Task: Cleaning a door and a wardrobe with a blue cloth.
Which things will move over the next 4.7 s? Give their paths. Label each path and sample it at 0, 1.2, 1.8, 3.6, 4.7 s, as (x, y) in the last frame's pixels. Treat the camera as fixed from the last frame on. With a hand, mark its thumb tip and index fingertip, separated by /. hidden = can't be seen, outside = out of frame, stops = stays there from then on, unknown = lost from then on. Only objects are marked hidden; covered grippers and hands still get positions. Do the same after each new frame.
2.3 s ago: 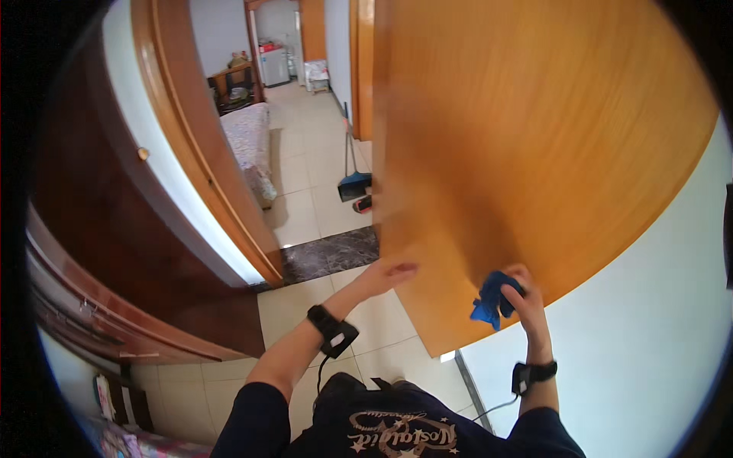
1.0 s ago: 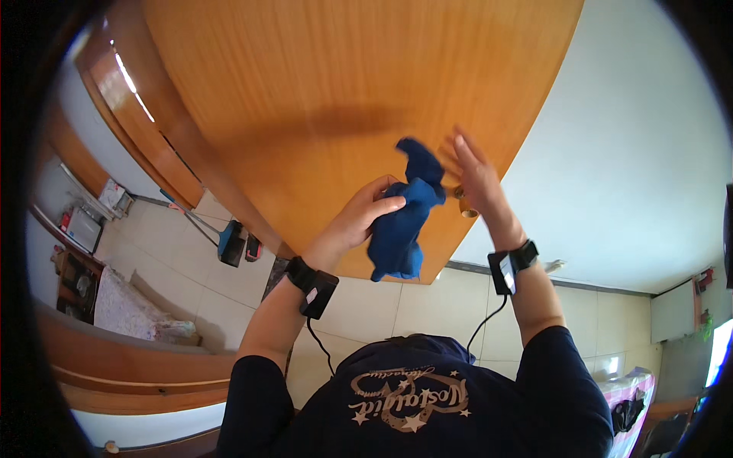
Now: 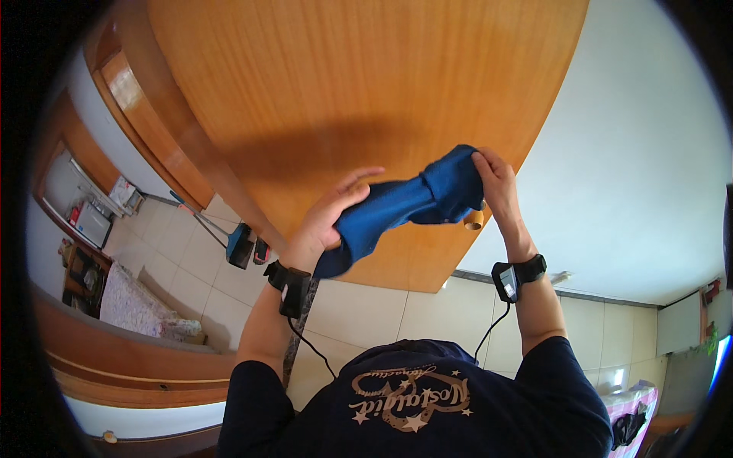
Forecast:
blue cloth: (403, 204) (386, 265) (383, 220) (404, 200) outside
left hand: (363, 180)/(370, 169) (350, 253)/(358, 236) (338, 235)/(349, 218) (416, 189)/(418, 156) (289, 128)/(274, 96)
right hand: (477, 152)/(472, 154) (461, 201)/(451, 203) (445, 223)/(434, 216) (427, 168)/(403, 153) unknown

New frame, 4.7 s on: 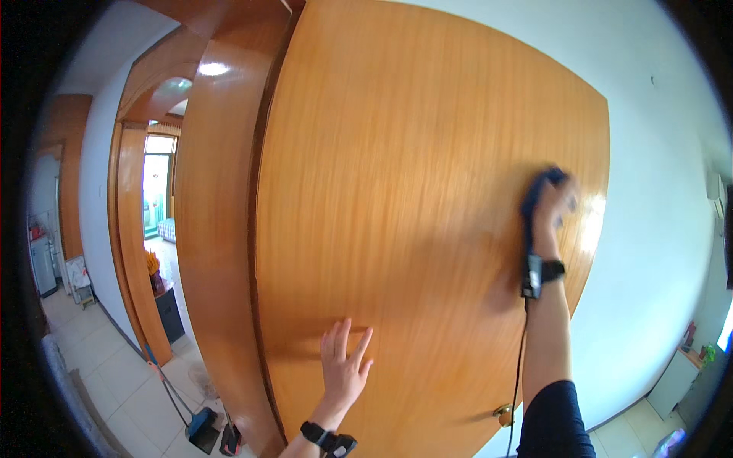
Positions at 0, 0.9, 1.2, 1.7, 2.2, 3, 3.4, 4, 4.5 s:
blue cloth: (543, 202) (541, 129) (388, 35) (318, 295) (341, 351) (321, 401) (391, 325) (384, 372) (429, 369)
left hand: (374, 356)/(373, 325) (398, 278)/(397, 241) (400, 275)/(405, 243) (282, 322)/(288, 319) (273, 337)/(275, 330) (279, 357)/(282, 353) (283, 368)/(288, 363) (330, 348)/(329, 327) (359, 323)/(348, 285)
right hand: (550, 185)/(561, 181) (533, 120)/(532, 97) (360, 37)/(347, 20) (331, 303)/(314, 290) (348, 358)/(329, 349) (336, 408)/(317, 396) (400, 322)/(386, 313) (389, 382)/(369, 373) (431, 378)/(420, 364)

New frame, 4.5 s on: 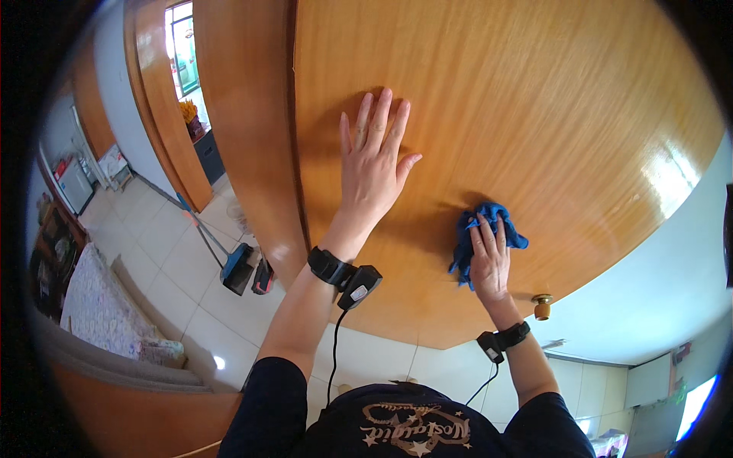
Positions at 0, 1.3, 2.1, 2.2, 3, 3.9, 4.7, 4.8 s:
blue cloth: (483, 235) (400, 177) (423, 144) (421, 147) (424, 120) (409, 111) (518, 93) (590, 139)
left hand: (416, 159)/(409, 106) (355, 201)/(352, 174) (359, 210)/(359, 186) (360, 211)/(359, 187) (348, 210)/(350, 188) (359, 208)/(364, 184) (403, 216)/(417, 199) (408, 216)/(423, 201)
right hand: (482, 246)/(475, 225) (403, 187)/(387, 161) (417, 169)/(395, 127) (416, 171)/(395, 128) (426, 143)/(413, 92) (403, 130)/(396, 83) (516, 108)/(511, 72) (603, 141)/(611, 107)

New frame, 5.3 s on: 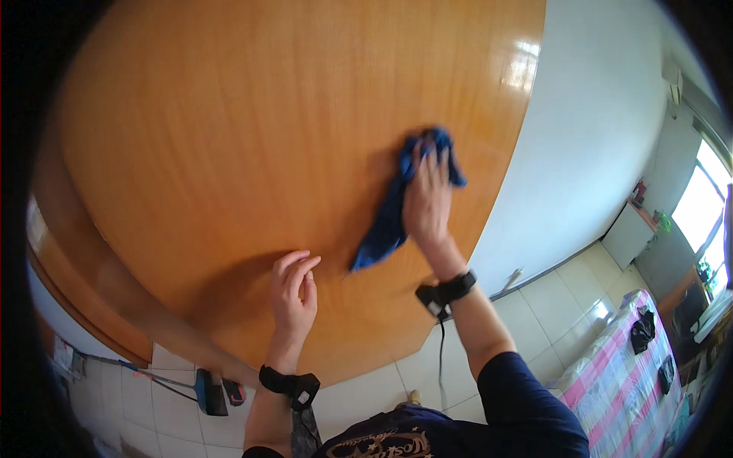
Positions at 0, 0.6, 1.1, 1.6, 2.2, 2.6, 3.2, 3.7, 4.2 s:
blue cloth: (412, 183) (437, 204) (457, 172) (422, 223) (440, 195) (464, 166) (489, 137) (421, 276) (461, 275)
left hand: (307, 271)/(314, 259) (313, 269)/(324, 260) (314, 266)/(326, 257) (316, 262)/(327, 255) (312, 264)/(324, 257) (314, 263)/(326, 256) (314, 260)/(327, 253) (316, 288)/(330, 283) (337, 319)/(347, 319)
right hand: (418, 178)/(419, 145) (434, 206)/(441, 173) (457, 167)/(461, 133) (418, 226)/(419, 200) (442, 196)/(441, 169) (468, 168)/(462, 130) (518, 56)/(523, 35) (433, 270)/(448, 258) (449, 274)/(464, 266)

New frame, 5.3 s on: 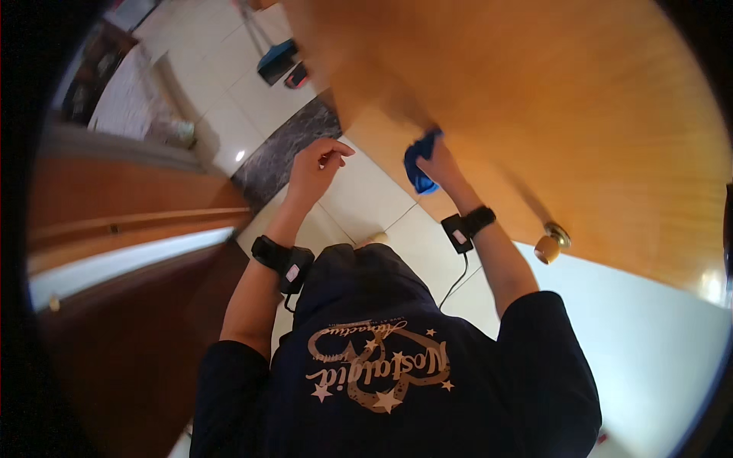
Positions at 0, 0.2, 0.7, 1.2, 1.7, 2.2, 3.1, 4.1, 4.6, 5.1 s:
blue cloth: (421, 160) (354, 85) (477, 187) (349, 113) (391, 152) (351, 149) hidden hidden (55, 153) (105, 146)
left hand: (325, 162)/(336, 158) (291, 195)/(300, 188) (307, 272)/(307, 266) (343, 254)/(343, 248) (356, 245)/(357, 240) (268, 247)/(266, 240) (70, 232)/(59, 231) (69, 202)/(49, 223) (59, 202)/(40, 226) (58, 207)/(40, 239)
right hand: (412, 162)/(415, 144) (376, 74)/(351, 56) (471, 192)/(467, 185) (361, 119)/(356, 115) (397, 165)/(396, 161) (334, 166)/(337, 162) unknown

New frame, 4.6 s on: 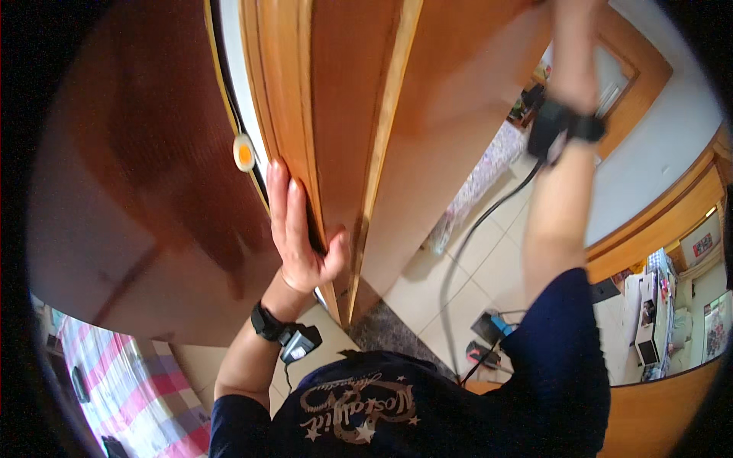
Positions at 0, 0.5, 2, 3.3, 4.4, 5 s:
blue cloth: (444, 183) (425, 228) (385, 233) hidden hidden (150, 33)
left hand: (341, 232)/(293, 178) (329, 235)/(265, 183) (328, 244)/(297, 187) (102, 287)/(66, 282) (88, 291)/(66, 281) (114, 304)/(88, 294)
right hand: outside (443, 205)/(435, 199) (384, 228)/(396, 217) unknown

